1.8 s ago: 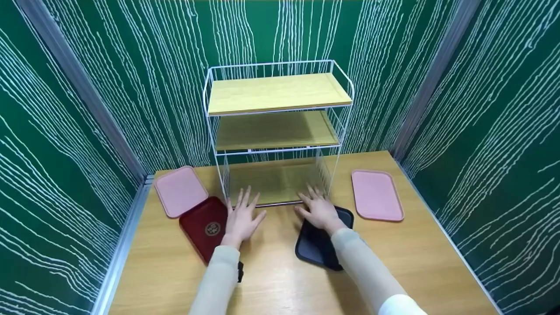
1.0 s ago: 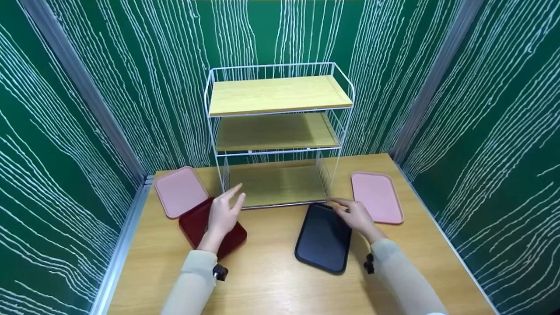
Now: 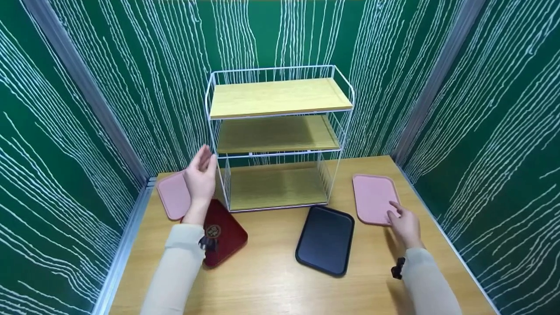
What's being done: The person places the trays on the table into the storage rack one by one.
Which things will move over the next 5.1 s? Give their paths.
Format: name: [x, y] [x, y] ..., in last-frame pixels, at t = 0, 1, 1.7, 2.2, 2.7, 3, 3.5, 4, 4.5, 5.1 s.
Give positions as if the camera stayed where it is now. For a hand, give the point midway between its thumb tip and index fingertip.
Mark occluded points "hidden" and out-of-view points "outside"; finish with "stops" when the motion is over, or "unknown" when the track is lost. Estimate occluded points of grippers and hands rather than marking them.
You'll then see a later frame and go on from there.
left hand: [221, 149] [222, 131] [225, 130] stops
right hand: [400, 204] [414, 218] [416, 216] [413, 218] stops

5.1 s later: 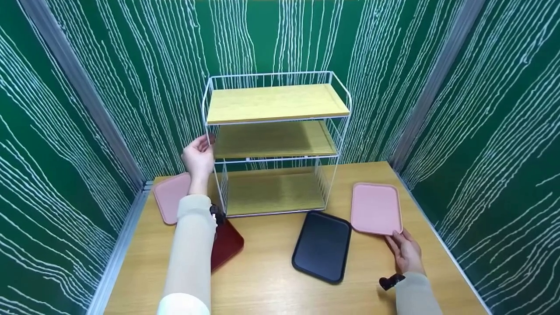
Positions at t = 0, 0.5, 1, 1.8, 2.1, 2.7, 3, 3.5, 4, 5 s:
pink rectangular tray: [376, 208] [378, 204] [377, 189] [382, 168] [387, 159] [389, 141] [388, 132] [382, 120] [361, 113] [303, 110]
right hand: [408, 227] [409, 224] [407, 212] [410, 195] [413, 188] [414, 174] [413, 167] [407, 159] [390, 152] [343, 141]

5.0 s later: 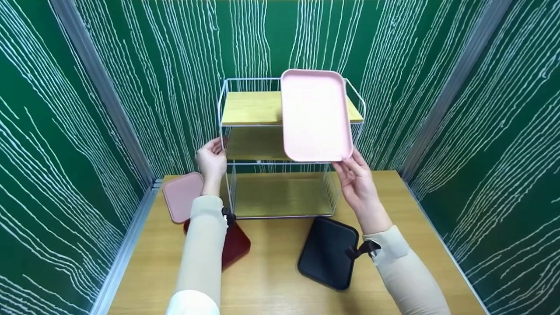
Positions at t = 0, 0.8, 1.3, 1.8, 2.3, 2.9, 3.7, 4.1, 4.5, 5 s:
pink rectangular tray: [316, 116] [296, 118] [291, 118] [286, 118] [285, 118] [271, 117] [263, 114] [261, 112] stops
right hand: [356, 148] [339, 141] [334, 136] [328, 135] [329, 132] [313, 128] [301, 125] [298, 123] stops

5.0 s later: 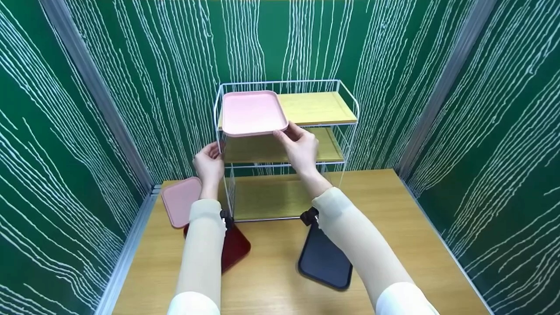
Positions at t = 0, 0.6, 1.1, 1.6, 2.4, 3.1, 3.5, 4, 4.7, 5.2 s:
right hand: [291, 123] [287, 124] [282, 124] [284, 126] [303, 168] [329, 193] [343, 213] [356, 227] [364, 242] [361, 251]

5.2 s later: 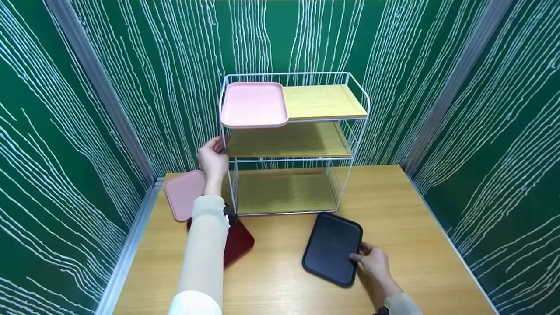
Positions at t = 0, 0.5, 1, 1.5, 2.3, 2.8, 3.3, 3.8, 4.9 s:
right hand: [366, 248] [367, 250] [368, 251] [369, 251] [371, 253] [374, 251] stops

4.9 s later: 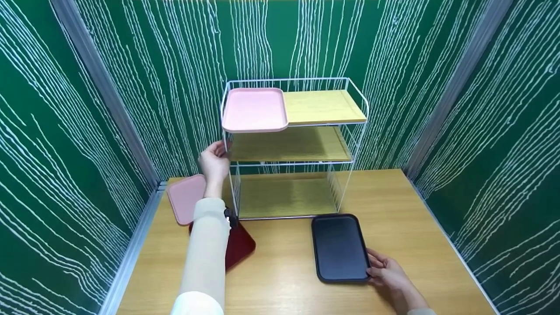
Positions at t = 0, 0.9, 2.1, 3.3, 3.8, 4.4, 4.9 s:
black rectangular tray: [340, 248] [338, 238] [327, 224] [323, 198] [321, 182] [329, 156] [335, 136]
right hand: [378, 258] [377, 250] [369, 235] [367, 209] [366, 194] [375, 173] [377, 155]

